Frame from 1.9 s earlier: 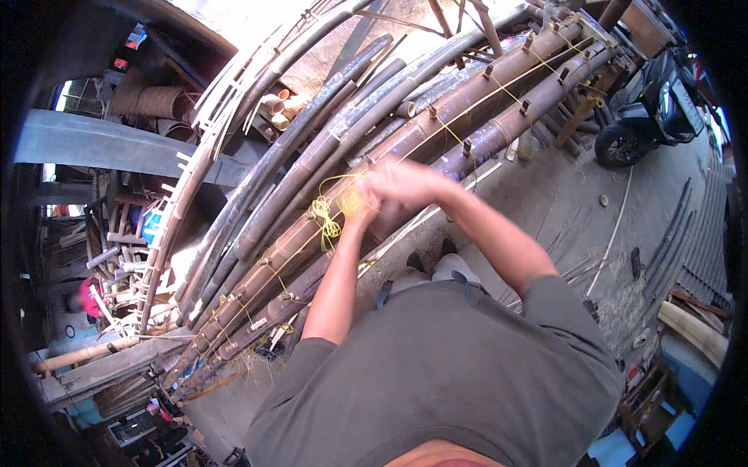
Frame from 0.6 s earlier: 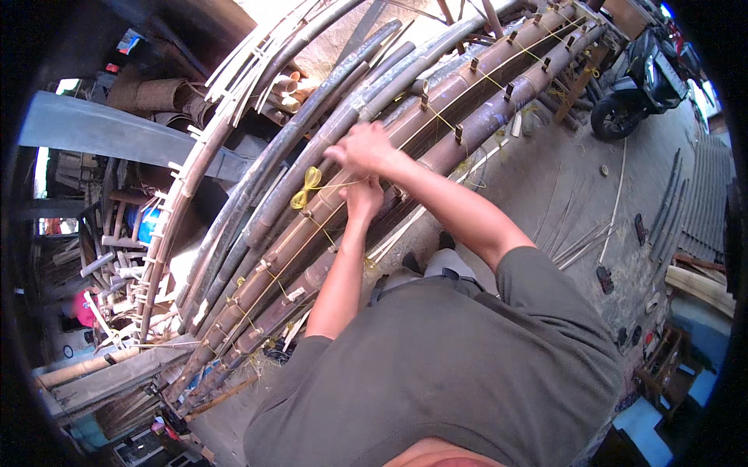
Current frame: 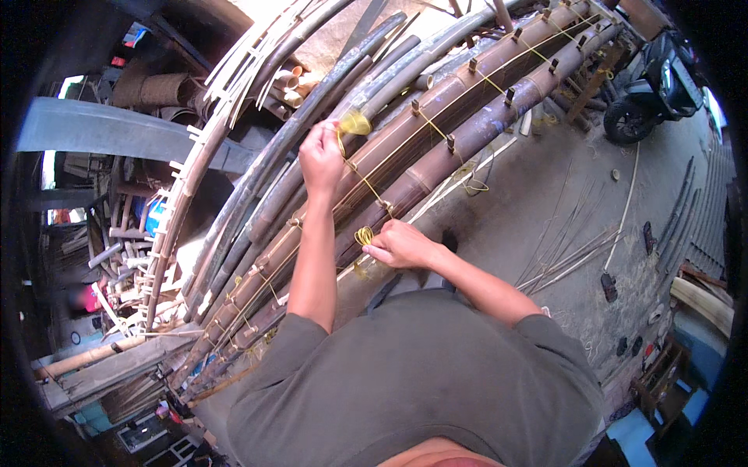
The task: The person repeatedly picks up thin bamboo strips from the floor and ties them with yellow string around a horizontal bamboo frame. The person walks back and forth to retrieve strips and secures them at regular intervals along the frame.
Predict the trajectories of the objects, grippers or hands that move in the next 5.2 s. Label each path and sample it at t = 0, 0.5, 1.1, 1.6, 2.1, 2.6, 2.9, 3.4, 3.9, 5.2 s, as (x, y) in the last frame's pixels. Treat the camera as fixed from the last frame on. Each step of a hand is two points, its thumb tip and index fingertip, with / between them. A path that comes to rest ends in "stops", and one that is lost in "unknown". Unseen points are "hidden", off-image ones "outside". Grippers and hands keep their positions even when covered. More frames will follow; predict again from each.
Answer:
yellow string bundle: (354, 123) (317, 196) (317, 196) (317, 196) hidden hidden hidden hidden hidden hidden
yellow string bundle: (365, 237) (411, 224) (411, 224) (411, 224) (411, 224) (411, 224) (411, 224) (411, 224) hidden hidden
yellow string bundle: hidden hidden (267, 225) (314, 296) (343, 286) stops
yellow string bundle: hidden hidden hidden (261, 166) (285, 174) (307, 182) (320, 186) stops
yellow string bundle: hidden hidden hidden hidden hidden (204, 335) (204, 335) (233, 248) (210, 295) (210, 295)
yellow string bundle: hidden hidden hidden hidden hidden hidden (296, 362) (296, 345) hidden (270, 352)
left hand: (336, 132)/(342, 131) (296, 203)/(297, 197) (312, 229)/(314, 225) (272, 184)/(280, 181) (251, 251)/(254, 244) (278, 271)/(282, 266) (274, 274)/(279, 271) (256, 226)/(257, 225) (260, 308)/(257, 300) (219, 275)/(221, 269)
right hand: (371, 248)/(389, 251) (356, 262)/(344, 275) (267, 225)/(287, 231) (321, 301)/(323, 289) (311, 312)/(304, 315) (243, 261)/(256, 250) (282, 338)/(298, 334) (301, 329)/(310, 327) (267, 323)/(261, 325) (255, 364)/(255, 355)

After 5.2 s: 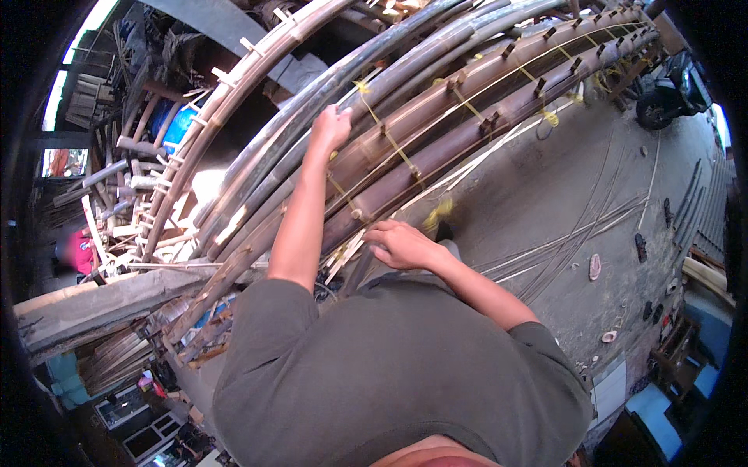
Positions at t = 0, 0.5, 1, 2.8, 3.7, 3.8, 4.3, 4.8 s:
yellow string bundle: (352, 139) (352, 139) (372, 266) hidden hidden hidden hidden hidden
yellow string bundle: hidden (255, 205) (303, 229) hidden hidden hidden hidden hidden
left hand: (343, 111)/(339, 112) (350, 197)/(348, 184) (344, 190)/(347, 191) (305, 224)/(309, 223) (312, 178)/(315, 165) (334, 187)/(337, 174) (452, 165)/(450, 147) (513, 172)/(509, 159)
right hand: (376, 247)/(373, 236) (276, 206)/(289, 211) (356, 262)/(373, 259) (316, 288)/(334, 287) (430, 225)/(434, 226) (443, 246)/(449, 245) (535, 115)/(546, 109) (518, 196)/(517, 193)

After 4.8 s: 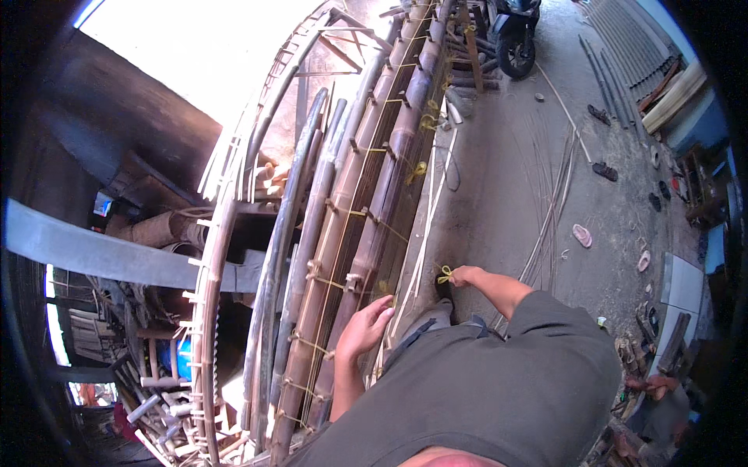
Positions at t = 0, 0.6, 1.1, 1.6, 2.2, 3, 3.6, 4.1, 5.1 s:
yellow string bundle: (445, 276) (436, 256) (412, 137) hidden hidden hidden hidden hidden hidden
left hand: (386, 315)/(382, 302) (408, 234)/(406, 225) (425, 200)/(417, 201) (439, 227)/(429, 232) (434, 365)/(428, 365) (379, 389)/(384, 392) (371, 384)/(381, 394) (447, 298)/(440, 302) (535, 287)/(525, 276)
right hand: (446, 278)/(446, 274) (431, 240)/(436, 237) (413, 143)/(412, 141) (435, 178)/(441, 184) (391, 287)/(386, 283) (399, 298)/(406, 294) (439, 334)/(451, 320) (539, 281)/(538, 286) (554, 245)/(554, 246)

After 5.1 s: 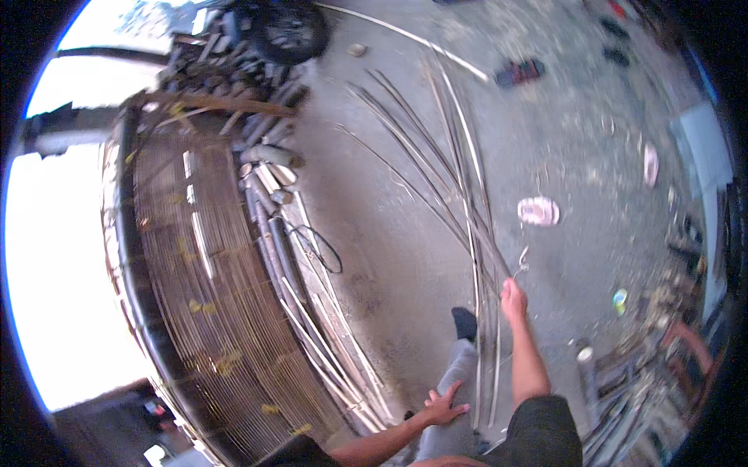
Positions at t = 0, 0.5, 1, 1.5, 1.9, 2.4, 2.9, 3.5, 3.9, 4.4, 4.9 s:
long thin bamboo strip: (489, 243) hidden (138, 410) (205, 382) (180, 358) (75, 287) (87, 274) (90, 266) (93, 261) (78, 262) (80, 214)
yellow string bundle: hidden hidden hidden hidden hidden hidden hidden (82, 207) (100, 206) (122, 195) (119, 185)
yellow string bundle: hidden hidden hidden hidden hidden hidden hidden hidden (102, 197) (113, 166) hidden
yellow string bundle: hidden hidden hidden hidden hidden (176, 111) (176, 111) (176, 111) (176, 111) (176, 111) (135, 75)
left hand: (468, 408)/(457, 383) (376, 395)/(366, 377) outside outside (171, 412)/(176, 412) (103, 211)/(106, 210) (122, 186)/(125, 186) (129, 172)/(131, 175) (126, 176)/(131, 178) (128, 194)/(134, 196) (136, 137)/(137, 143)
right hand: (506, 286)/(507, 284) (353, 299)/(351, 270) (156, 426)/(161, 427) (195, 397)/(203, 396) (189, 248)/(195, 254) (149, 166)/(153, 171) (148, 150)/(152, 155) (88, 199)/(94, 200) (99, 190)/(108, 192) (111, 161)/(118, 159) (111, 109)/(111, 116)

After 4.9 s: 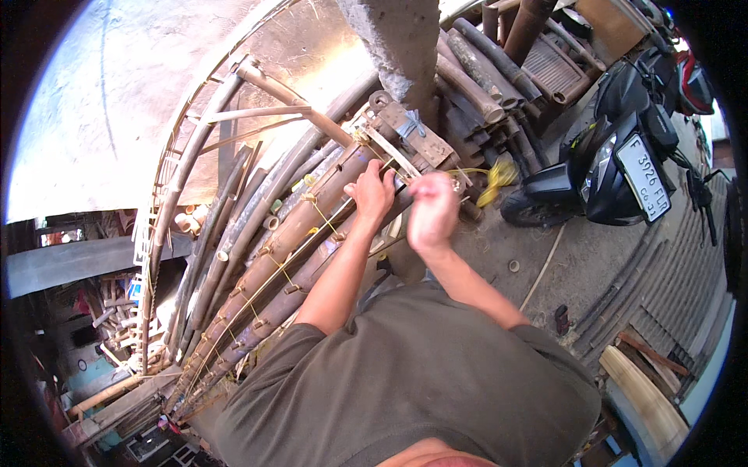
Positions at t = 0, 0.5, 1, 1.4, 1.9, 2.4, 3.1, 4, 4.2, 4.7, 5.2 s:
long thin bamboo strip: (257, 294) (248, 310) (223, 341) (210, 356) stops
yellow string bundle: (499, 177) (343, 160) (353, 100) hidden hidden hidden hidden hidden hidden hidden hidden
yellow string bundle: hidden hidden hidden hidden (226, 281) (238, 267) (260, 244) (173, 250) (178, 263) (261, 267) (252, 295)
left hand: (389, 175)/(381, 172) (383, 167)/(384, 168) (334, 113)/(332, 115) (257, 227)/(257, 224) (289, 261)/(291, 254) (272, 256)/(280, 252) (239, 239)/(247, 230) (172, 247)/(175, 240) (186, 278)/(193, 253) (288, 280)/(276, 255) (302, 286)/(282, 264)
right hand: (433, 183)/(419, 185) (343, 149)/(355, 163) (399, 234)/(412, 237) (318, 305)/(314, 298) (242, 252)/(257, 235) (301, 314)/(318, 313) (292, 313)/(290, 306) (243, 277)/(238, 262) (224, 280)/(233, 283) (268, 266)/(275, 268) (238, 296)/(245, 297)

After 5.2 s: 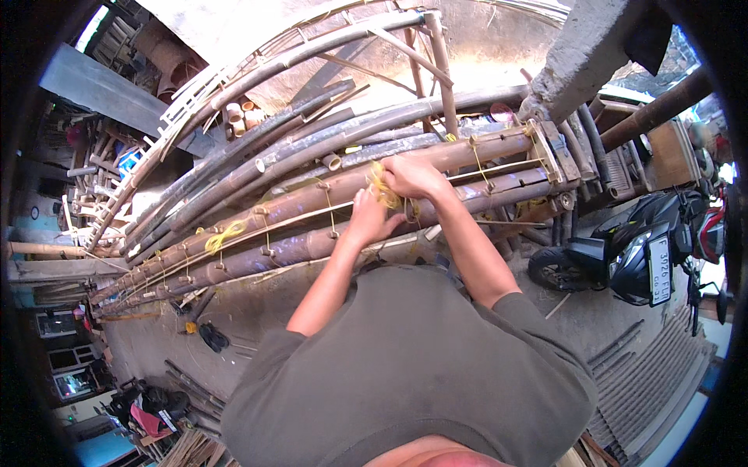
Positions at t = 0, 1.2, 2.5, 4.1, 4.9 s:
yellow string bundle: (383, 187) (382, 31) hidden hidden hidden
yellow string bundle: (222, 237) (222, 237) (254, 164) hidden hidden
left hand: (401, 218)/(393, 186) (413, 177)/(417, 179) (258, 127)/(261, 120) (325, 145)/(329, 145) (276, 220)/(283, 217)
right hand: (367, 178)/(367, 187) (389, 35)/(391, 52) (420, 234)/(415, 240) (321, 267)/(330, 268) (252, 192)/(269, 194)

